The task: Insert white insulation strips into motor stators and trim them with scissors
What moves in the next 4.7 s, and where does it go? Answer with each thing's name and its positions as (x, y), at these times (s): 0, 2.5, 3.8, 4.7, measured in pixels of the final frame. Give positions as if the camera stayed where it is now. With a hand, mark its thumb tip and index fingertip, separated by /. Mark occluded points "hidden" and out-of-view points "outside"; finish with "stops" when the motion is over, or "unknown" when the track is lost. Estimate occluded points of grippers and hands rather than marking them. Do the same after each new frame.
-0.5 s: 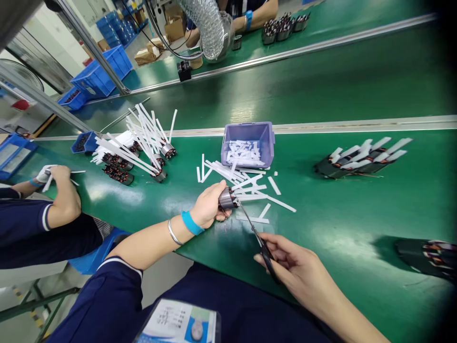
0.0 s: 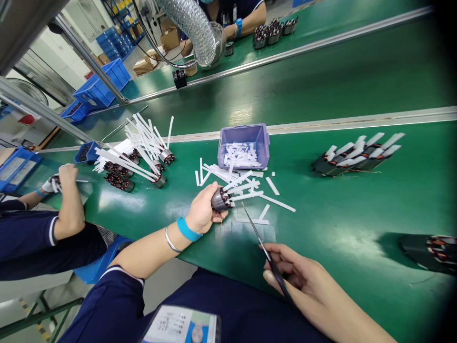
black-handled scissors: (267, 255) hidden (250, 185) (250, 198)
stator with short white strips: (329, 165) (242, 172) (231, 153) (233, 159)
left hand: (219, 178)/(224, 193) (265, 190)/(250, 172) (231, 168)/(225, 158) (239, 178)/(232, 165)

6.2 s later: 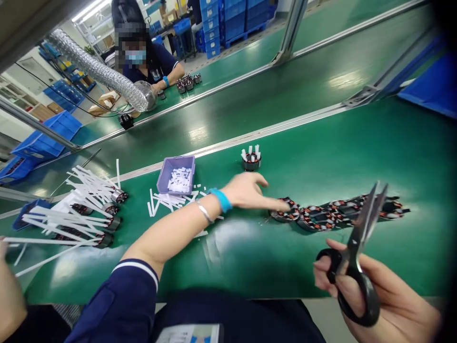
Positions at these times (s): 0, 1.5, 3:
black-handled scissors: (353, 250) (173, 221) (177, 212)
stator with short white strips: (285, 210) (269, 214) (269, 214)
stator with short white strips: (251, 162) (153, 186) (158, 186)
left hand: (279, 204)/(263, 185) (162, 198)/(162, 185) (165, 197)/(166, 182)
right hand: (324, 266)/(326, 244) (162, 237)/(173, 224) (164, 223)/(175, 217)

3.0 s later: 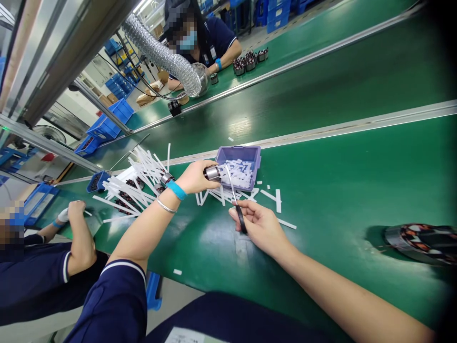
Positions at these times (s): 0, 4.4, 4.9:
black-handled scissors: (237, 205) hidden (314, 263)
motor stator with red windings: hidden (152, 222) (211, 246)
left hand: (219, 185)/(220, 169) (165, 222)/(137, 217) (223, 261)/(212, 243)

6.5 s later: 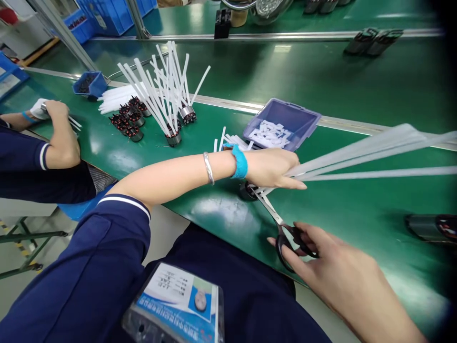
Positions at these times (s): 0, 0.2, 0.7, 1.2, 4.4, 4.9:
black-handled scissors: (281, 224) (275, 223) (277, 211) (299, 233) hidden hidden
motor stator with red windings: (249, 191) (249, 191) (249, 191) (249, 191) (391, 219) (400, 218)
motor stator with red windings: (174, 138) (174, 138) (174, 138) (174, 138) (174, 138) (162, 137)
bunch of long white insulation strips: hidden hidden hidden (315, 130) (426, 222) (339, 189)
left hand: (308, 188)/(279, 187) (307, 192)/(281, 186) (304, 189)/(280, 188) (292, 149)/(283, 163) (402, 238)/(407, 209) (174, 134)/(157, 125)
right hand: (277, 236)/(289, 230) (273, 240)/(287, 239) (282, 224)/(280, 209) (296, 250)/(303, 233) unknown

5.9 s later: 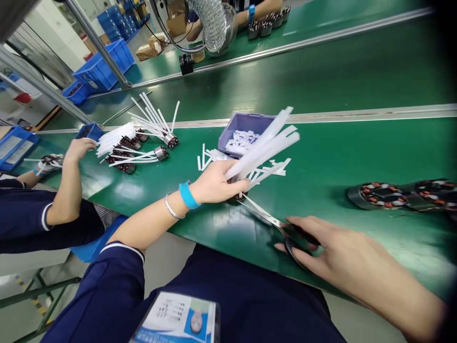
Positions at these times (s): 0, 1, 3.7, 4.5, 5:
black-handled scissors: (280, 225) (281, 220) hidden hidden (290, 253)
motor stator with red windings: (161, 153) (161, 153) (160, 158) (227, 193) (230, 194)
bunch of long white insulation strips: (261, 151) (265, 159) (165, 139) (240, 213) (256, 170)
left hand: (251, 184)/(240, 184) (248, 200)/(243, 179) (170, 156)/(162, 157) (214, 204)/(224, 199) (250, 222)/(240, 166)

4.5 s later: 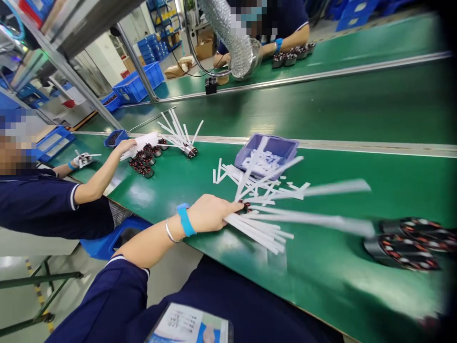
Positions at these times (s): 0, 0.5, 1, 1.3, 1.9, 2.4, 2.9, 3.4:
black-handled scissors: hidden (305, 282) (290, 245) (286, 242) (278, 241) (274, 239) (265, 231) (288, 252)
bunch of long white insulation strips: (253, 230) (274, 189) (277, 175) (271, 170) (288, 173) (296, 175) (298, 179) (292, 171)
left hand: (228, 217)/(237, 213) (264, 239)/(258, 183) (264, 203)/(252, 202) (265, 199)/(249, 199) (263, 195)/(247, 192) (269, 197)/(258, 193) (271, 200)/(265, 195) (265, 194)/(256, 192)

